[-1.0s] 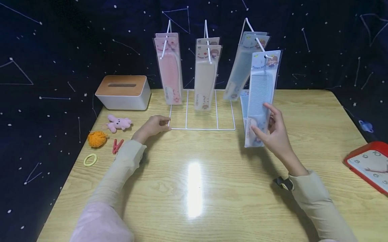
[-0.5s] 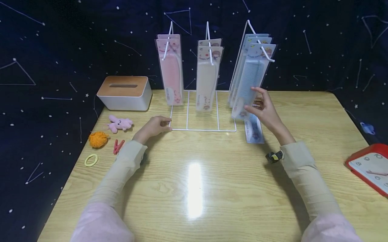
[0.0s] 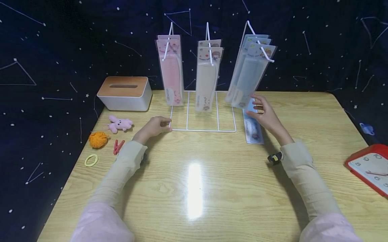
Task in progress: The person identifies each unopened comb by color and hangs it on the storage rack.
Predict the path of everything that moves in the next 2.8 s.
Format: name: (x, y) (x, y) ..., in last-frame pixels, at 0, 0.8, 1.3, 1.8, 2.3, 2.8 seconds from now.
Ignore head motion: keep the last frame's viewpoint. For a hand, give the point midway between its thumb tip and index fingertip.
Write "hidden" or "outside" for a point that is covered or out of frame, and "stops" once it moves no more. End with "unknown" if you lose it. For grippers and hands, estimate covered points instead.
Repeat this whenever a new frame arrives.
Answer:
packaged blue comb: (252, 120) (253, 119) (260, 125) (276, 111) (270, 106) (259, 101)
right hand: (252, 103) (253, 122) (264, 129) (281, 122) (272, 129) (263, 119)

